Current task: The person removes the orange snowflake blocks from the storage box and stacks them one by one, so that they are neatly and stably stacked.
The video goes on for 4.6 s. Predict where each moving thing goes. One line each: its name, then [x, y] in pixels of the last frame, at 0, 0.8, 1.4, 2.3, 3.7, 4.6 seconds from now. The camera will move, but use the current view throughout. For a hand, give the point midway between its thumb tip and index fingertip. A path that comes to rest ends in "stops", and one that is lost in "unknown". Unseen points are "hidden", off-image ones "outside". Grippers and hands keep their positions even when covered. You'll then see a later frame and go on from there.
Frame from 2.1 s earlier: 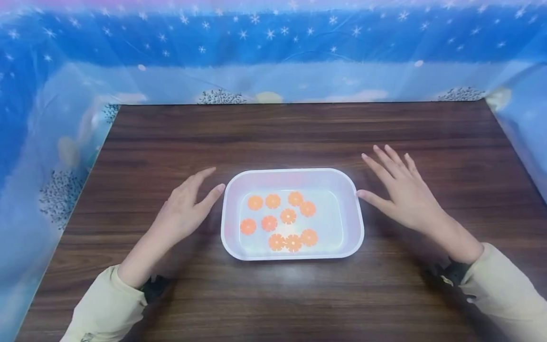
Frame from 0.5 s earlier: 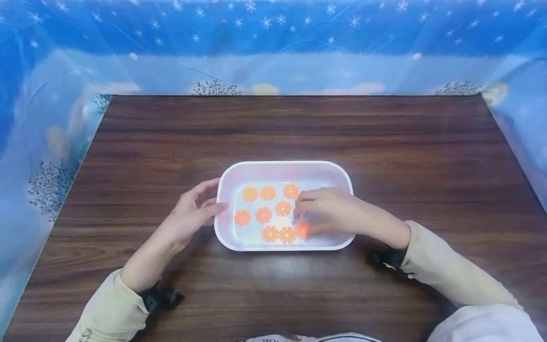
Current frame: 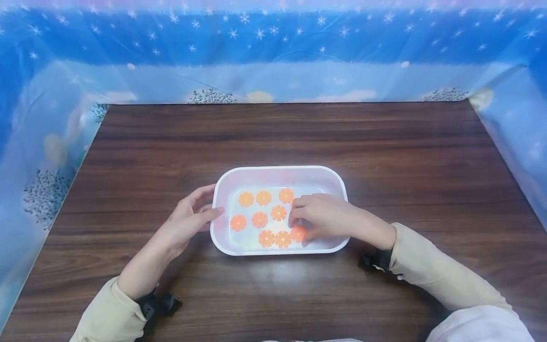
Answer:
orange snowflake block: [298, 234] [297, 235] [299, 236] [306, 222] [362, 202] [357, 214]
right hand: [291, 234] [291, 235] [291, 236] [300, 222] [353, 203] [347, 213]

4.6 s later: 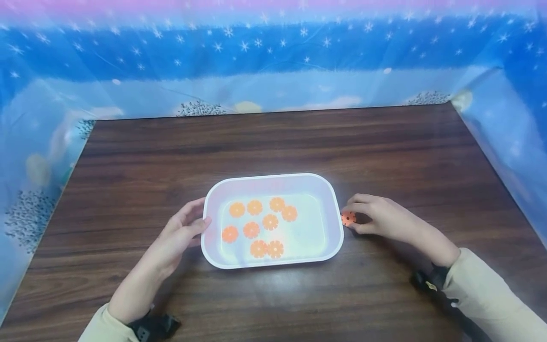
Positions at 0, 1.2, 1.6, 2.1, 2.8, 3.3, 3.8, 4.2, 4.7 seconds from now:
right hand: [339, 218] [337, 211] [341, 200] [340, 191] [292, 206] [283, 214] stops

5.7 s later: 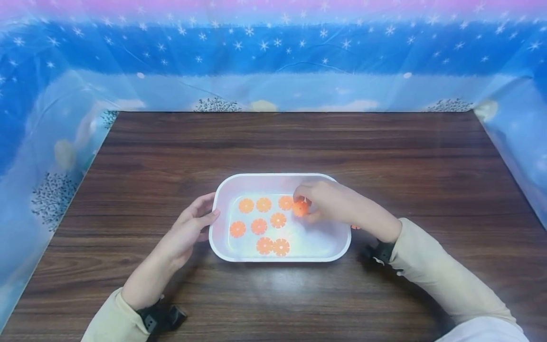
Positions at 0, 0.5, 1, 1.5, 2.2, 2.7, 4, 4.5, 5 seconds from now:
orange snowflake block: [300, 208] [329, 202] [344, 200] [355, 202] [360, 215] [358, 219] stops
right hand: [294, 209] [323, 204] [337, 202] [348, 203] [351, 216] [347, 220] [344, 221] [348, 202] [323, 208]

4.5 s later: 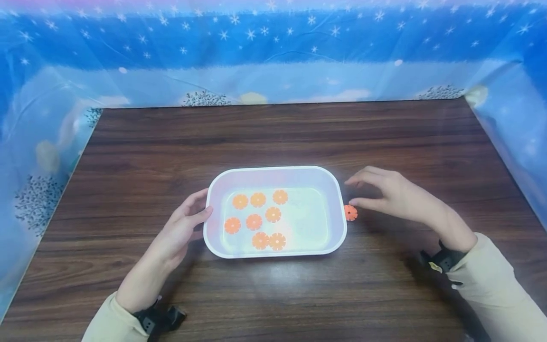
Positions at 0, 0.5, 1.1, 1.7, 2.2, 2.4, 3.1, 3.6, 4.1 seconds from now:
right hand: [341, 194] [315, 201] [281, 218] [271, 232] stops

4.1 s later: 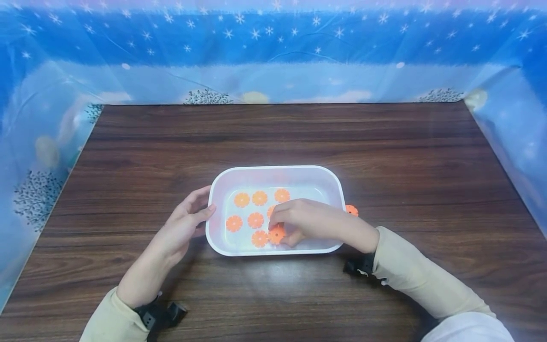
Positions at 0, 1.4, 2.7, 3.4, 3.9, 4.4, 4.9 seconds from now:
orange snowflake block: [277, 235] [321, 210] [359, 208] [354, 211] stops
right hand: [271, 235] [316, 210] [349, 209] [342, 211] stops

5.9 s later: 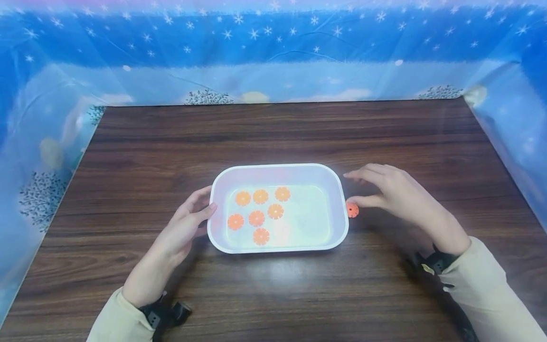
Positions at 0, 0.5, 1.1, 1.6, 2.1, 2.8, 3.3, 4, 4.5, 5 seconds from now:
orange snowflake block: [282, 194] [282, 194] [282, 194] [282, 194] [282, 196] [281, 200] [283, 202] [283, 201] [284, 200] [304, 196]
right hand: [340, 190] [315, 182] [285, 191] [279, 198] [275, 200] [274, 202] [275, 202] [275, 203] [277, 205] [297, 199]

